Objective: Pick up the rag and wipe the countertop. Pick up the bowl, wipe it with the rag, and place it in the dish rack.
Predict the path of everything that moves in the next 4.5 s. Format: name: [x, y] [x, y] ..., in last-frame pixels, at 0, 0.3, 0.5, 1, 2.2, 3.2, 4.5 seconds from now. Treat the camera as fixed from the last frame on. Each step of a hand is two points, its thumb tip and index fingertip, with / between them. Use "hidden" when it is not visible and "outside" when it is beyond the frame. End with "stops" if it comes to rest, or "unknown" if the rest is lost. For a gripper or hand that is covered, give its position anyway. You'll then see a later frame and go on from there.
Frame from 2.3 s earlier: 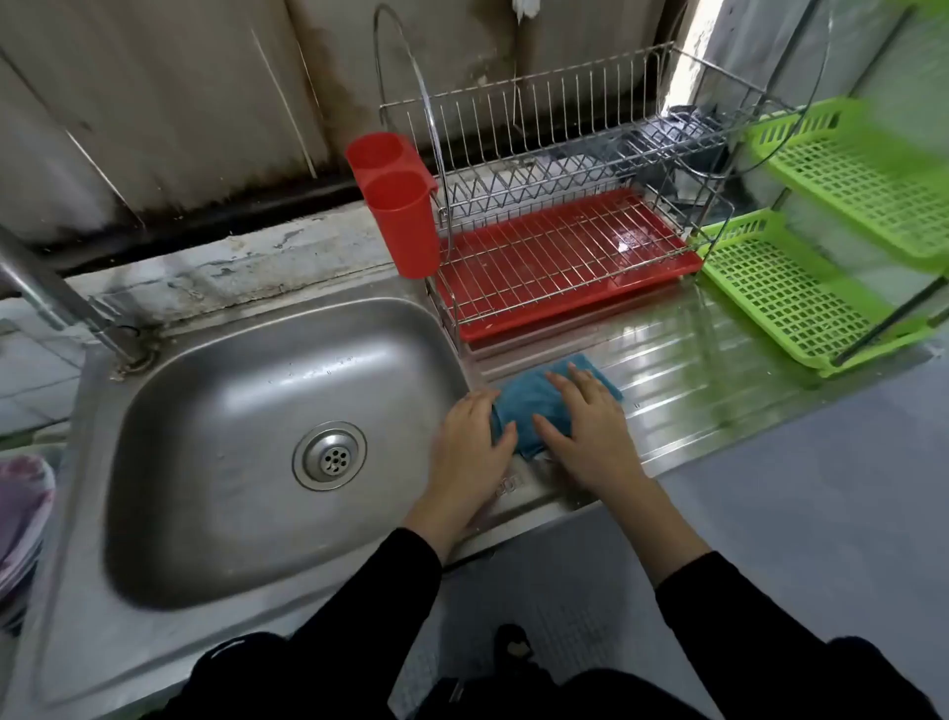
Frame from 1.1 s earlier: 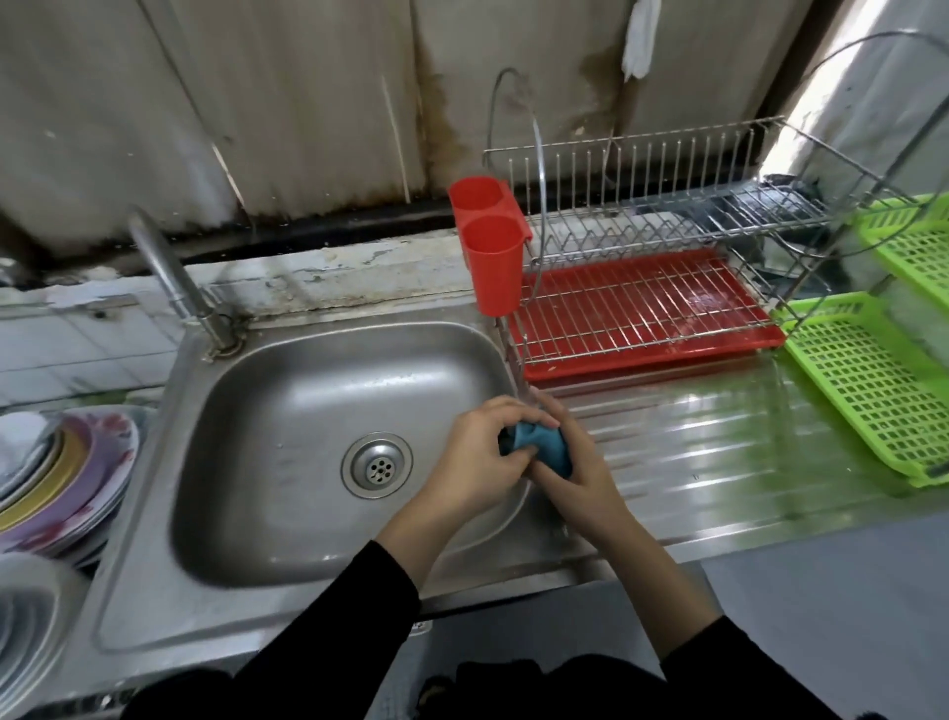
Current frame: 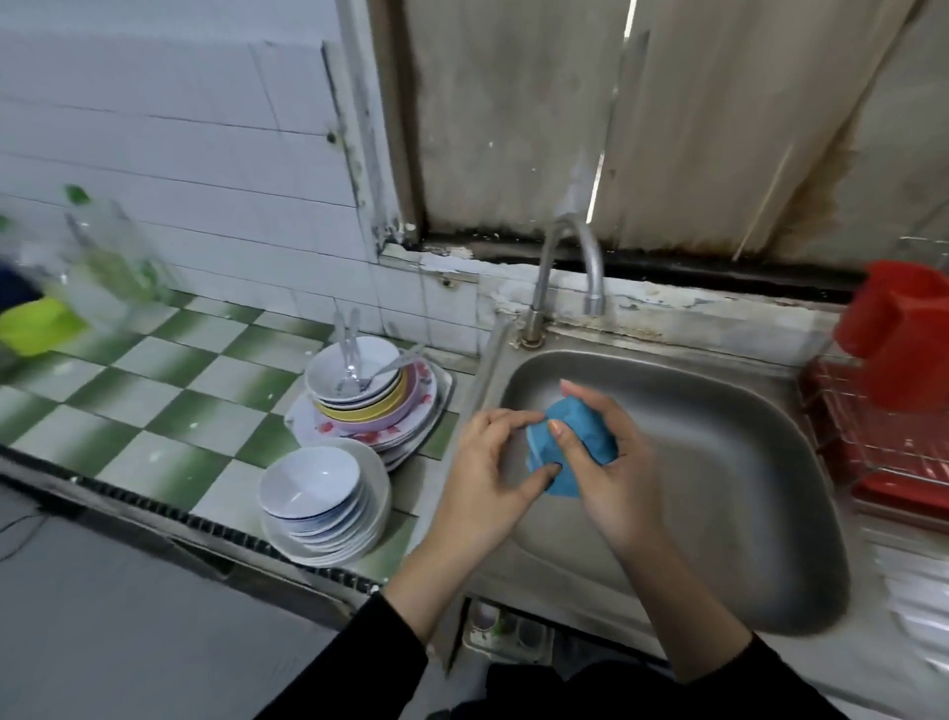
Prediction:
blue rag: [571, 444] [438, 437] [400, 444] [397, 452] [403, 442] [365, 445] [311, 396]
white bowl with blue stripes: [310, 482] [310, 482] [310, 482] [317, 477] [290, 429] [276, 430] [305, 385]
left hand: [546, 465]/[536, 417] [387, 456]/[383, 424] [350, 469]/[329, 428] [343, 520]/[290, 437] [277, 460]/[303, 379] [266, 431]/[235, 390] [245, 344]/[280, 324]
right hand: [544, 425]/[552, 390] [427, 424]/[425, 385] [388, 433]/[384, 392] [381, 441]/[376, 407] [382, 425]/[395, 386] [344, 417]/[335, 379] [298, 398]/[258, 375]

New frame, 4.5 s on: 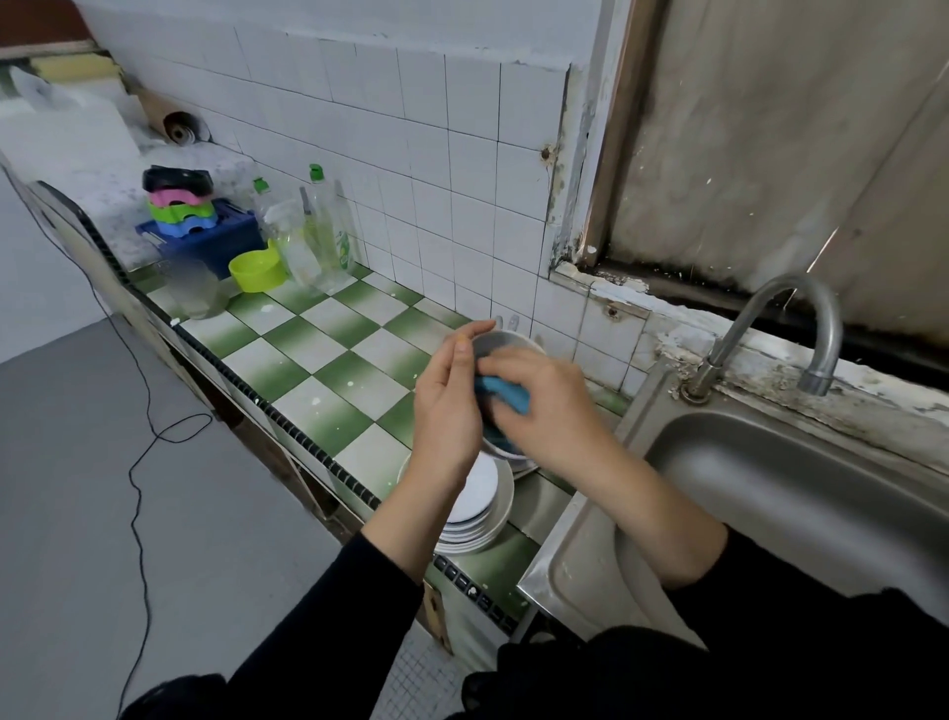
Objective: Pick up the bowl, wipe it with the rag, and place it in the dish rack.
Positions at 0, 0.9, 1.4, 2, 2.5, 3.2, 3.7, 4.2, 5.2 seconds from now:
blue rag: [503, 401] [487, 433] [491, 454] [508, 401] [508, 399] [530, 423] [510, 403] [489, 424] [504, 458]
white bowl with blue stripes: [501, 389] [490, 409] [485, 428] [500, 419] [503, 420] [509, 417] [497, 404] [491, 407] [488, 438]
left hand: [457, 337]/[493, 326] [435, 353]/[477, 340] [438, 357]/[484, 352] [448, 356]/[486, 346] [450, 353]/[491, 341] [448, 355]/[493, 345] [442, 345]/[485, 336] [443, 343]/[492, 333] [439, 370]/[487, 367]
right hand: [487, 398]/[459, 367] [470, 445]/[444, 420] [490, 468]/[450, 463] [528, 396]/[480, 385] [514, 406]/[466, 387] [563, 405]/[501, 433] [535, 388]/[477, 390] [481, 409]/[437, 390] [497, 470]/[473, 477]

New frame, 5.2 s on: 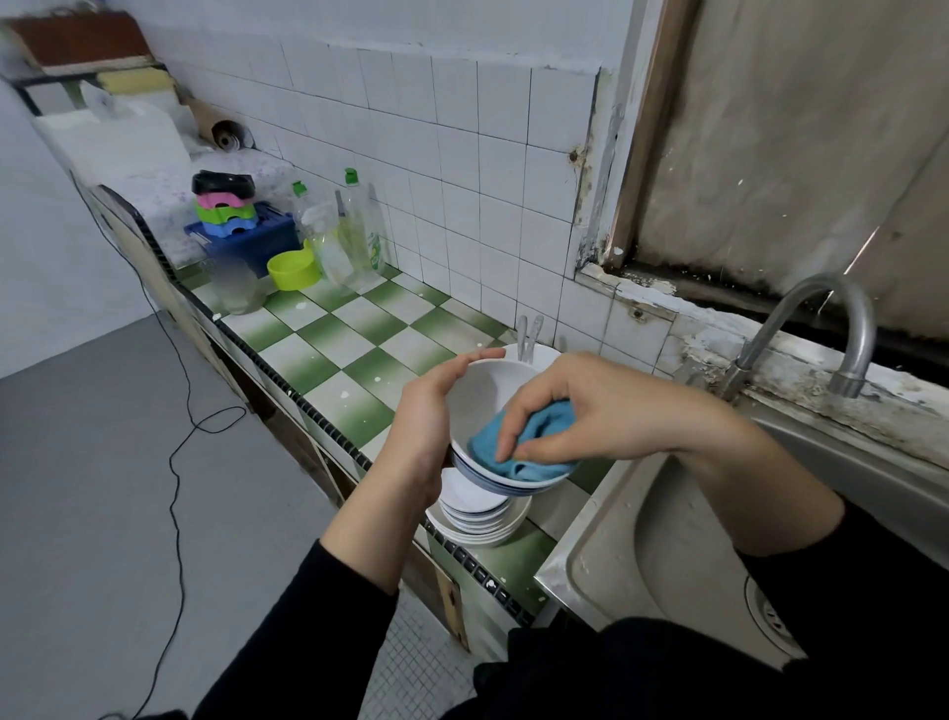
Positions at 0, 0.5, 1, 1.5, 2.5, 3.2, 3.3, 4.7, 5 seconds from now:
blue rag: [523, 442] [518, 439] [616, 358] [617, 315] [601, 359] [608, 368] [617, 356] [646, 391] [662, 339]
white bowl with blue stripes: [509, 425] [505, 423] [543, 399] [558, 371] [553, 381] [565, 373] [570, 373] [593, 317] [581, 307]
left hand: [464, 359]/[509, 357] [467, 355]/[512, 355] [480, 351]/[519, 352] [524, 376]/[520, 312] [540, 375]/[542, 317] [544, 366]/[546, 312] [546, 359]/[543, 308] [519, 294]/[532, 265] [522, 282]/[528, 240]
right hand: [516, 454]/[493, 459] [503, 457]/[472, 447] [600, 425]/[556, 367] [641, 338]/[605, 302] [579, 329]/[579, 307] [592, 354]/[588, 325] [602, 333]/[599, 308] [630, 388]/[674, 329] [670, 328]/[676, 274]

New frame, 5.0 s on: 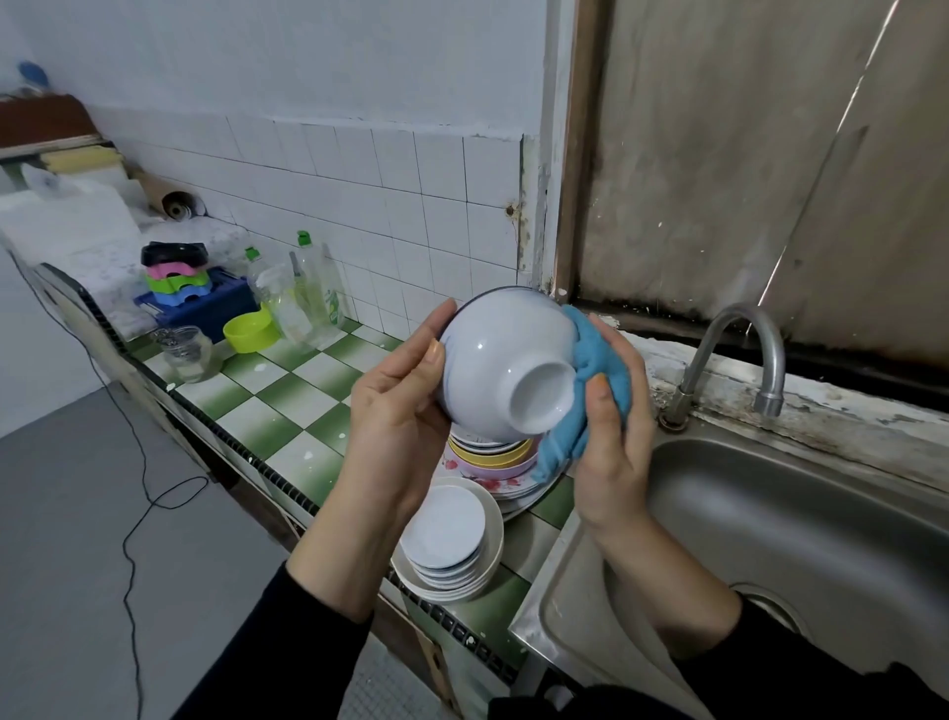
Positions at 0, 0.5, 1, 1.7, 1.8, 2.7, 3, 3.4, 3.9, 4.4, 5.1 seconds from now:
blue rag: [586, 386] [576, 382] [526, 351] [576, 386] [579, 373] [568, 345] [521, 360] [543, 368] [549, 343] [511, 355] [481, 424]
white bowl with blue stripes: [509, 364] [508, 386] [496, 363] [520, 339] [515, 342] [525, 349] [508, 341] [498, 329] [476, 347] [457, 399] [466, 401]
left hand: [450, 346]/[454, 306] [477, 372]/[474, 335] [468, 336]/[472, 303] [459, 323]/[467, 297] [456, 323]/[469, 294] [493, 325]/[502, 296] [470, 316]/[474, 295] [440, 315]/[444, 295] [429, 327]/[441, 306] [504, 431]/[440, 366] [507, 465]/[438, 339]
right hand: [590, 376]/[591, 326] [566, 361]/[551, 319] [514, 369]/[505, 327] [581, 364]/[596, 322] [590, 354]/[590, 321] [558, 319]/[548, 289] [501, 381]/[495, 349] [533, 364]/[565, 318] [527, 327]/[529, 291] [512, 317]/[506, 297] [456, 432]/[424, 402]

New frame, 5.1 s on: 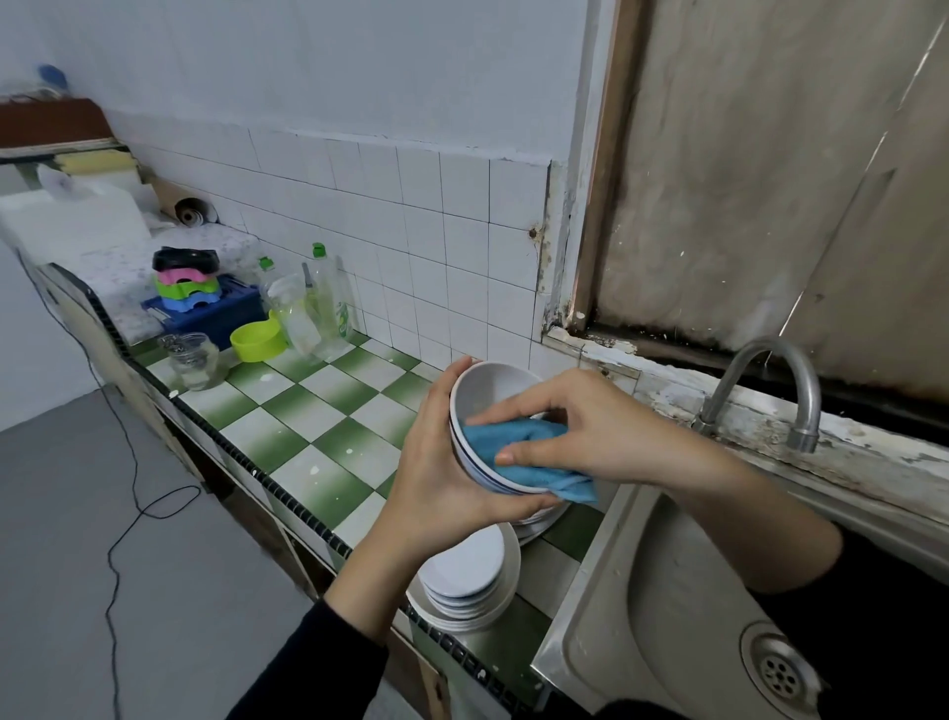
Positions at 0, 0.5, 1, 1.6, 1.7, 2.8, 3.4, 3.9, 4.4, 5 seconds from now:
blue rag: [526, 453] [544, 452] [526, 438] [516, 448] [537, 458] [480, 439] [571, 495] outside outside hidden
white bowl with blue stripes: [509, 428] [511, 433] [510, 435] [508, 436] [511, 443] [486, 440] [554, 469] [778, 575] outside hidden
left hand: [554, 497]/[478, 363] [549, 501]/[484, 368] [544, 505]/[481, 374] [542, 502]/[482, 377] [543, 507]/[481, 380] [506, 507]/[474, 386] [588, 557]/[550, 403] [872, 658]/[733, 509] unknown
right hand: [500, 460]/[468, 428] [530, 448]/[487, 453] [516, 430]/[470, 425] [505, 447]/[464, 430] [518, 460]/[479, 458] [466, 448]/[441, 405] [571, 507]/[522, 466] outside outside unknown

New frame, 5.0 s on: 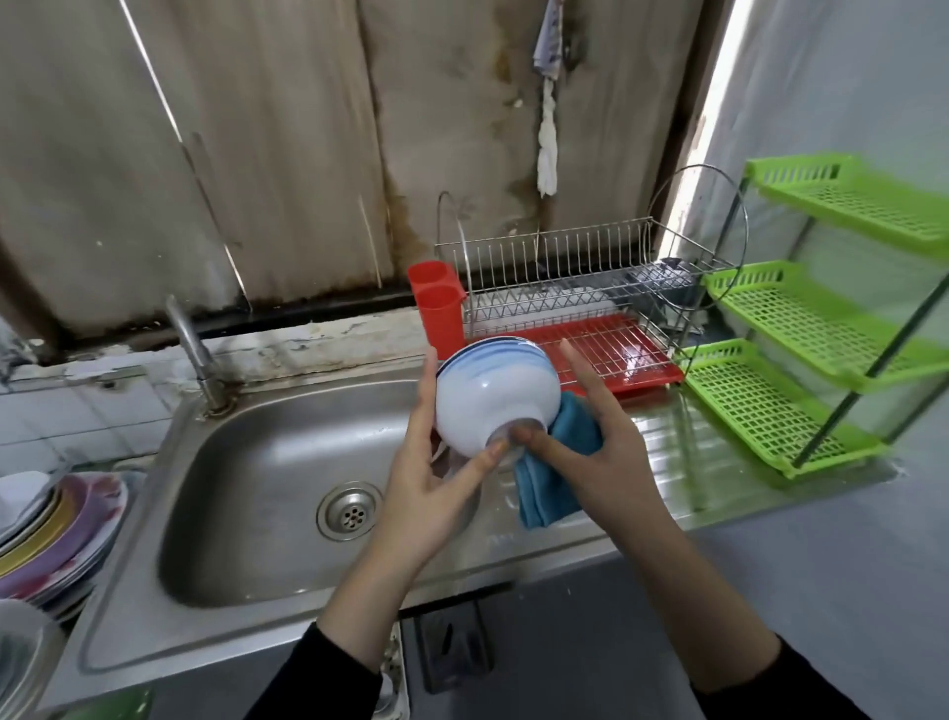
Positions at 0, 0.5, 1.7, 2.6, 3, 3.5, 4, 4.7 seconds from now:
blue rag: [553, 463] [566, 423] [550, 363] [542, 371] [556, 364] [506, 430] [317, 590] [79, 610]
white bowl with blue stripes: [497, 398] [526, 375] [506, 360] [496, 355] [493, 359] [493, 359] [493, 359] hidden
left hand: [504, 440]/[435, 351] [523, 424]/[489, 334] [526, 385]/[475, 350] [501, 378]/[462, 352] [506, 377]/[477, 345] [444, 478]/[408, 445] [225, 678]/[167, 623] outside
right hand: [516, 436]/[553, 344] [529, 425]/[562, 340] [527, 366]/[528, 356] [520, 374]/[524, 362] [540, 374]/[522, 330] [490, 442]/[459, 389] [291, 609]/[231, 551] [56, 618]/outside

